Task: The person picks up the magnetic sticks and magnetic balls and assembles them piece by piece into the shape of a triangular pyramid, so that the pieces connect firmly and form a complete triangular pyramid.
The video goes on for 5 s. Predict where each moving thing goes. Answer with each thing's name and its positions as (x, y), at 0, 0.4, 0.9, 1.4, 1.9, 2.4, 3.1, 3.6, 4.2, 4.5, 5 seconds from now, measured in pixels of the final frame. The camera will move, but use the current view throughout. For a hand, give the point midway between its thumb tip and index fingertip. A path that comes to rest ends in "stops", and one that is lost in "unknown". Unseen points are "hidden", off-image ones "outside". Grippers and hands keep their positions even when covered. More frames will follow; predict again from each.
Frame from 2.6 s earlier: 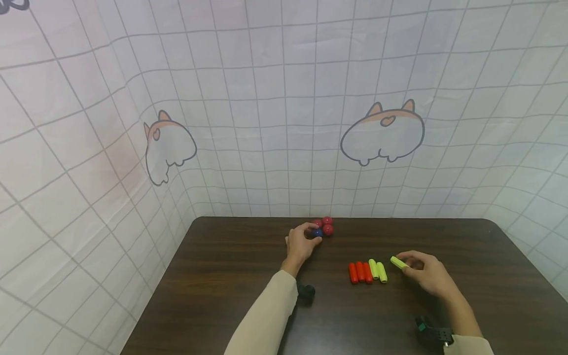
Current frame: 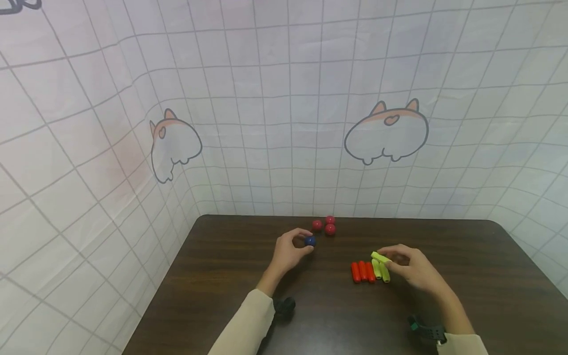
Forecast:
blue magnetic ball: (310, 241) (307, 252) (311, 262) (313, 267) (311, 273) (304, 275) (291, 269) stops
yellow magnetic stick: (382, 258) (357, 261) (333, 265) (329, 269) (326, 271) (319, 271) (305, 264) stops
left hand: (311, 239) (308, 249) (312, 259) (313, 264) (316, 271) (310, 272) (298, 266) stops
right hand: (376, 254) (352, 259) (330, 261) (327, 265) (325, 266) (328, 261) (327, 231) (316, 218) (314, 220) (313, 222) (311, 232)

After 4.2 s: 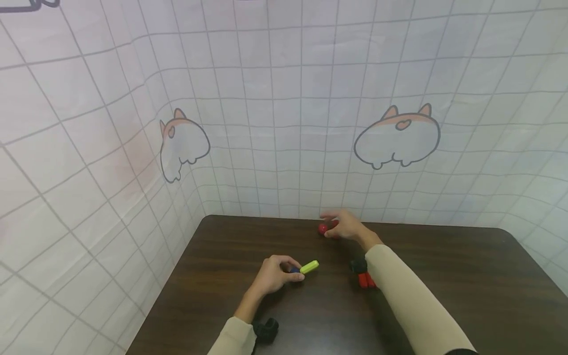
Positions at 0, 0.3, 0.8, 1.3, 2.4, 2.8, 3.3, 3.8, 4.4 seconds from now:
red magnetic ball: (323, 229) (322, 229) (321, 236) (321, 241) (324, 235) (332, 227) (349, 226) (347, 243) (342, 257)
right hand: (320, 223) (319, 225) (317, 235) (319, 239) (320, 232) (328, 226) (339, 227) (344, 242) (339, 255)

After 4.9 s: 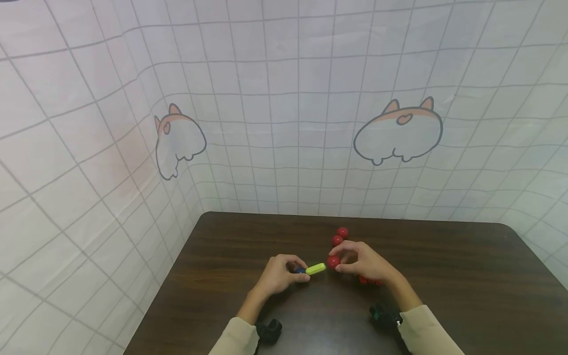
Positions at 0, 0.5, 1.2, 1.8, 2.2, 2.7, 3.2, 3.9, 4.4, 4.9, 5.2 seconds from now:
blue magnetic ball: (301, 271) (301, 272) hidden hidden hidden hidden (299, 287) stops
yellow magnetic stick: hidden (392, 273) (392, 273) (392, 273) (392, 273) (395, 277) (403, 280) (409, 284) (387, 268) (355, 265) (344, 263)
red magnetic ball: (334, 261) (332, 265) (327, 267) (322, 267) (320, 267) (319, 267) (317, 264) stops
right hand: (330, 259) (329, 262) (327, 262) (368, 244) (382, 257) (385, 265) (397, 271) (402, 279) (380, 265) (349, 261) (338, 259)

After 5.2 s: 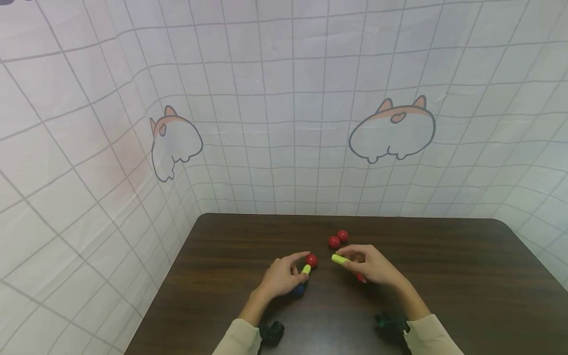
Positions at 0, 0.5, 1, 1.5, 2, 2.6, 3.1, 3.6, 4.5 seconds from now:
blue magnetic ball: (299, 289) (301, 289) (303, 290) (307, 291) (313, 295) (324, 299) (326, 298) stops
yellow magnetic stick: (305, 272) (306, 272) (307, 272) (309, 273) (310, 277) (315, 283) stops
yellow magnetic stick: (342, 260) (331, 263) (326, 264) (324, 265) stops
right hand: (335, 257) (325, 259) (321, 261) (321, 262) (322, 263) (324, 263) (323, 265) (323, 265) (344, 242)

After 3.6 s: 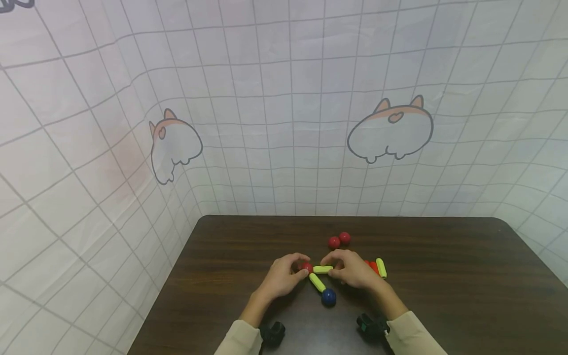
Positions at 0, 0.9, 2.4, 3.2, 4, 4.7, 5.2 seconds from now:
red magnetic ball: (344, 239) (344, 239) (345, 238) (348, 238) (355, 238) (350, 255) (344, 261)
right hand: (323, 265) (344, 242) (341, 235) (343, 235) (351, 239) (346, 253) (340, 259)

